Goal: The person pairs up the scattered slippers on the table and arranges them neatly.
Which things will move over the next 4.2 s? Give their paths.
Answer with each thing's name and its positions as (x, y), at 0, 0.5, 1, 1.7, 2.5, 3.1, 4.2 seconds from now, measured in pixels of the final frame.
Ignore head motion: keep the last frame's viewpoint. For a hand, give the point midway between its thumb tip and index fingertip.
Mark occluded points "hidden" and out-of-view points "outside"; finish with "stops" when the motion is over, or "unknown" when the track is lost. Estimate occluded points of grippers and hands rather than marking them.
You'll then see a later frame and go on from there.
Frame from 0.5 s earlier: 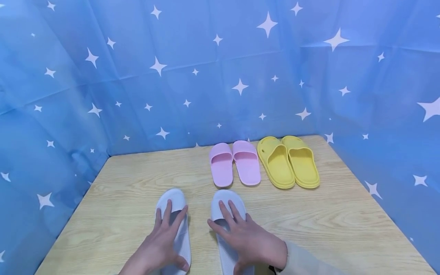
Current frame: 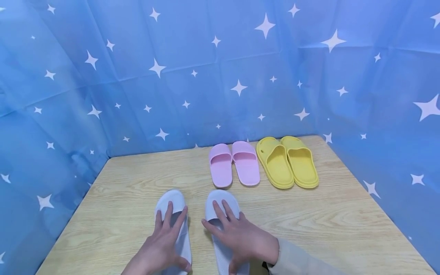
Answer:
white slipper: (175, 232) (172, 230) (171, 224) (171, 221) (170, 220) (167, 214) (167, 190)
white slipper: (227, 232) (217, 230) (207, 222) (203, 216) (203, 216) (198, 208) (194, 185)
left hand: (196, 235) (194, 232) (191, 224) (190, 219) (187, 225) (185, 217) (182, 193)
right hand: (218, 248) (209, 243) (199, 232) (195, 225) (196, 237) (193, 227) (188, 197)

